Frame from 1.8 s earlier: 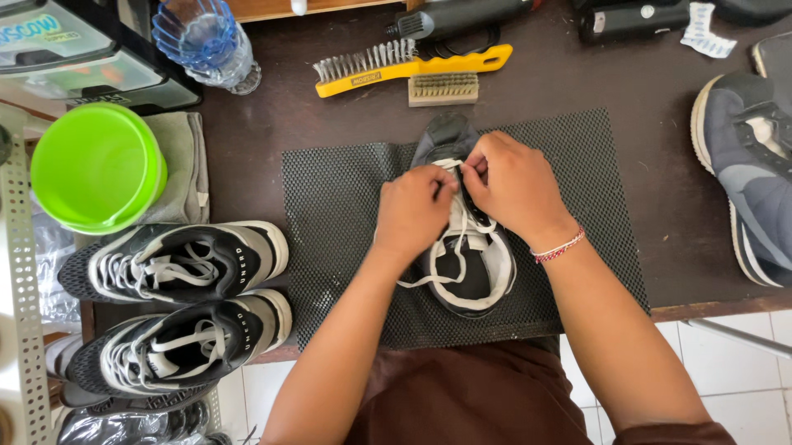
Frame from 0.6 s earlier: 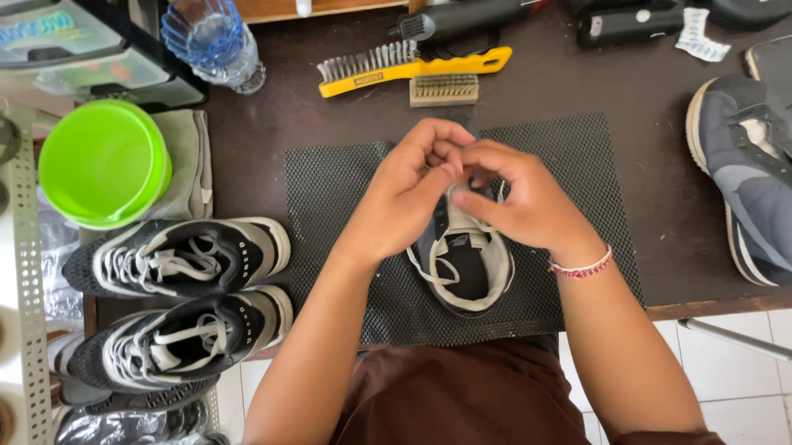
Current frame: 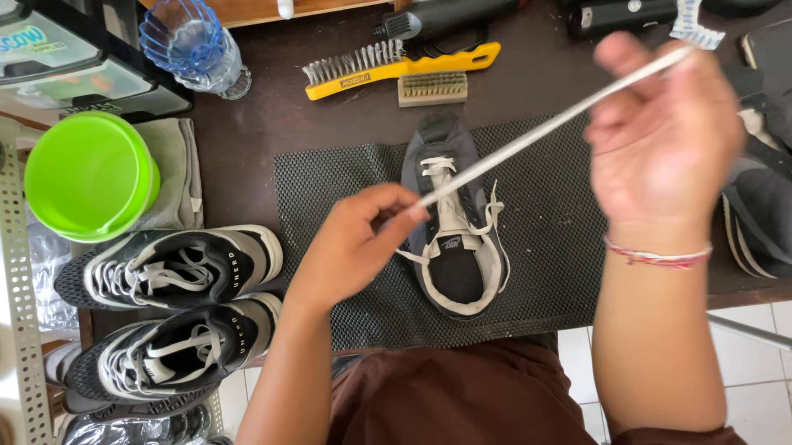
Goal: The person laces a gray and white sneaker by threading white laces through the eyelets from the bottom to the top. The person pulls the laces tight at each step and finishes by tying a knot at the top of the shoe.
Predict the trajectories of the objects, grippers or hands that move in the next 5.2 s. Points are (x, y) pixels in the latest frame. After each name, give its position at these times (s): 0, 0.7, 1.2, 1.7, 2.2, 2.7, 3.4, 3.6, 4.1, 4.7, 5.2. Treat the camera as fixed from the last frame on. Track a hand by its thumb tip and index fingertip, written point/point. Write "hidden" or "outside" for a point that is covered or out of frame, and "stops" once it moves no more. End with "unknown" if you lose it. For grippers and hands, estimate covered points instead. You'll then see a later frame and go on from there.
white shoelace: (476, 171) (448, 184) (427, 182) (439, 156) (444, 158) (440, 158) (440, 164) (439, 174) (428, 176) (439, 176) (430, 178)
left hand: (422, 212)/(421, 226) (461, 225)/(460, 188) (396, 173)/(397, 161) (420, 176)/(410, 177) (419, 180)/(409, 187) (420, 186)/(411, 186) (400, 208)/(396, 187) stops
right hand: (679, 62)/(664, 64) (456, 196)/(468, 154) (440, 202)/(450, 202) (472, 132)/(461, 138) (442, 201)/(439, 190) (433, 195)/(428, 186) (464, 170)/(460, 170) (509, 150)/(507, 146) (446, 198)/(453, 190) (530, 108)/(528, 120) (459, 174)/(456, 174)

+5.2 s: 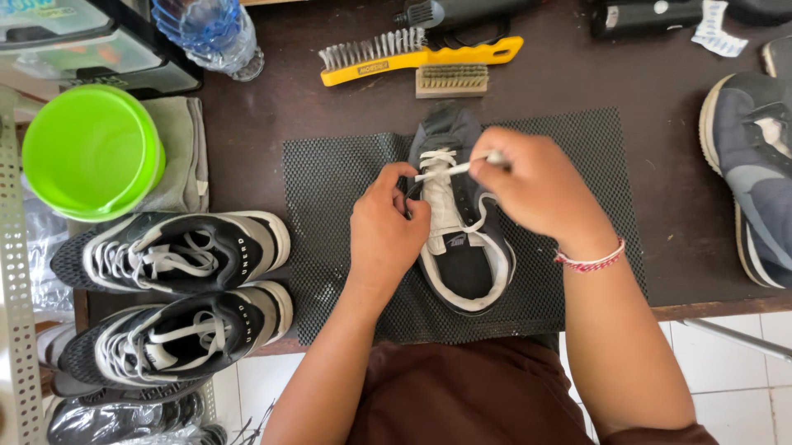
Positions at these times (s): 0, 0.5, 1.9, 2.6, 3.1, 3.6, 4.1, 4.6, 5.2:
gray and white sneaker: (458, 209) (460, 207) (466, 210) (463, 209) (465, 208) (462, 207) (462, 213) (465, 210) (480, 218)
white shoelace: (445, 171) (454, 162) (458, 173) (450, 171) (454, 179) (449, 179) (449, 179) (485, 193) (482, 172)
left hand: (408, 203)/(411, 177) (409, 202)/(419, 172) (446, 177)/(441, 173) (435, 175)/(435, 188) (454, 196)/(442, 144) (432, 189)/(435, 152) (446, 203)/(437, 195) (425, 203)/(429, 187) (465, 177)/(473, 161)
right hand: (476, 168)/(473, 168) (519, 133)/(520, 145) (462, 188)/(469, 187) (457, 182)/(465, 184) (482, 176)/(481, 194) (480, 326)/(436, 273) (467, 242)/(469, 204) (500, 205)/(501, 186) (494, 180)/(484, 166)

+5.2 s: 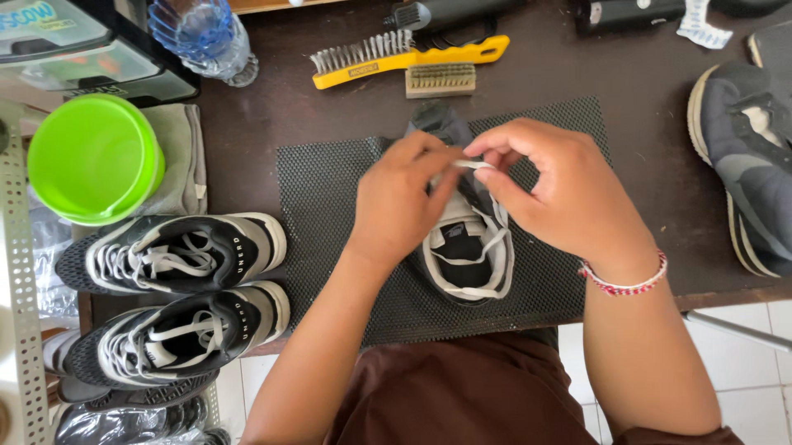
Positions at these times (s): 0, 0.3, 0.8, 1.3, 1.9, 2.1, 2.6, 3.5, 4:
gray and white sneaker: (458, 208) (458, 208) (458, 208) (458, 208) (458, 208) (458, 208) (474, 194) (480, 190) (474, 194)
white shoelace: (470, 166) (451, 150) (492, 164) (461, 125) (448, 99) (443, 105) (436, 138) (441, 149) (452, 149)
left hand: (455, 171)/(462, 155) (396, 133)/(404, 123) (498, 172)/(514, 133) (403, 107)/(403, 94) (385, 108)/(383, 77) (424, 166)/(396, 111) (447, 180)/(444, 170) (446, 167)/(443, 168) (381, 168)/(382, 164)
right hand: (480, 171)/(471, 158) (511, 175)/(509, 197) (516, 147)/(508, 184) (587, 131)/(574, 163) (547, 115)/(541, 132) (516, 103)/(505, 112) (465, 161)/(478, 140) (469, 173)/(477, 126) (473, 170)/(469, 144)

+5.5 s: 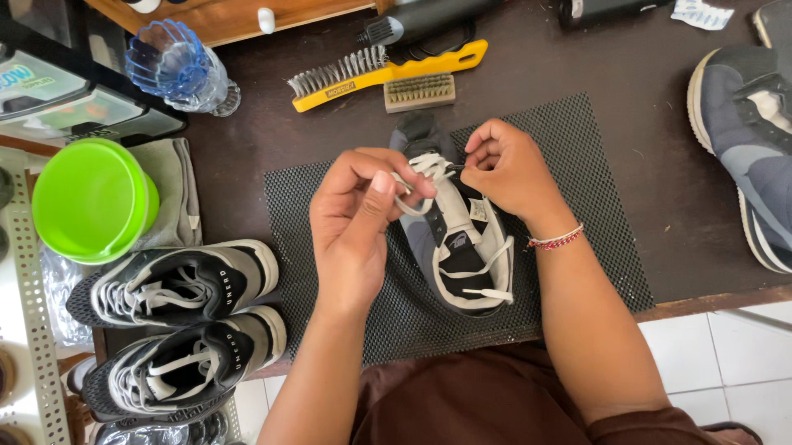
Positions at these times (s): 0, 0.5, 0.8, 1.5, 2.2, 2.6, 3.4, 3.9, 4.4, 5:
gray and white sneaker: (452, 215) (449, 214) (446, 216) (441, 217) (445, 218) (447, 217) (448, 220) (441, 220) stops
left hand: (379, 171)/(397, 190) (434, 215)/(406, 190) (426, 217)/(406, 206) (406, 204)/(414, 217) (408, 207)/(418, 216) (406, 214)/(414, 219) (411, 145)/(422, 108) (415, 221)/(399, 212) (391, 199)/(384, 182) (329, 245)/(329, 238)
right hand: (465, 170)/(468, 153) (445, 178)/(437, 170) (439, 194)/(443, 184) (431, 188)/(438, 184) (437, 174)/(444, 178) (430, 202)/(453, 192) (468, 152)/(474, 171) (434, 221)/(468, 202) (514, 120)/(492, 145) (558, 97)/(534, 132)

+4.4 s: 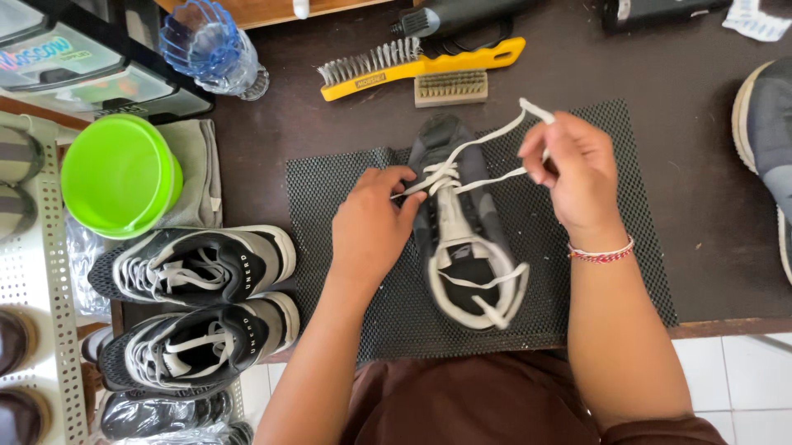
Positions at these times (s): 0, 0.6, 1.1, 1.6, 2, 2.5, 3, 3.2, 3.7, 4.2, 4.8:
white shoelace: (453, 171) (457, 174) (446, 171) (441, 170) (437, 172) (434, 179) (445, 180) (452, 182) (451, 187) (450, 188) (462, 180)
left hand: (414, 195)/(409, 178) (348, 237)/(348, 230) (402, 214)/(394, 202) (427, 191)/(422, 194) (421, 194)/(416, 203) (422, 207)/(419, 201) (434, 220)/(427, 200) (422, 223)/(424, 207) (400, 220)/(398, 190) (425, 216)/(419, 193) (422, 215)/(423, 192)
right hand: (550, 123)/(523, 148) (600, 102)/(570, 136) (502, 148)/(521, 136) (450, 209)/(452, 203) (437, 207)/(433, 200) (434, 211)/(434, 208) (458, 207)/(464, 200) (485, 176)/(486, 178) (625, 94)/(631, 101) (496, 186)/(503, 197) (647, 80)/(632, 117)

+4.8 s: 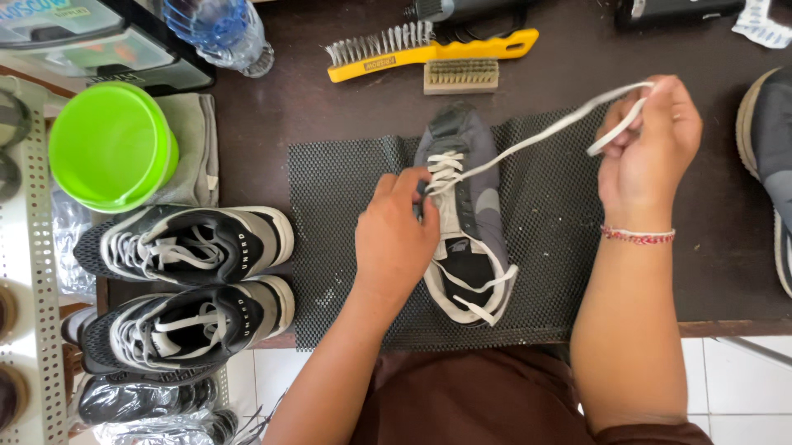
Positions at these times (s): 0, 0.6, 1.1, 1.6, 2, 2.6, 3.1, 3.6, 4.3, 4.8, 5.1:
white shoelace: (468, 171) (457, 171) (457, 177) (495, 182) (466, 144) (477, 166) (450, 163) (456, 140) (458, 152) stops
left hand: (427, 203)/(429, 179) (433, 201)/(430, 184) (420, 200)/(418, 183) (502, 198)/(502, 157) (393, 147)/(389, 154) (445, 152)/(444, 153) (411, 131)/(407, 127) (418, 137)/(417, 129) (462, 205)/(454, 199) (464, 203)/(456, 191) (466, 198)/(463, 186)
right hand: (661, 76)/(643, 114) (449, 214)/(454, 207) (497, 179)/(507, 195) (509, 164)/(527, 206) (643, 130)/(636, 177) (568, 177)/(581, 226) (538, 173)/(528, 167) (508, 144)/(495, 134) (485, 179)/(487, 158) (489, 173)/(496, 150) (492, 178)/(500, 156)

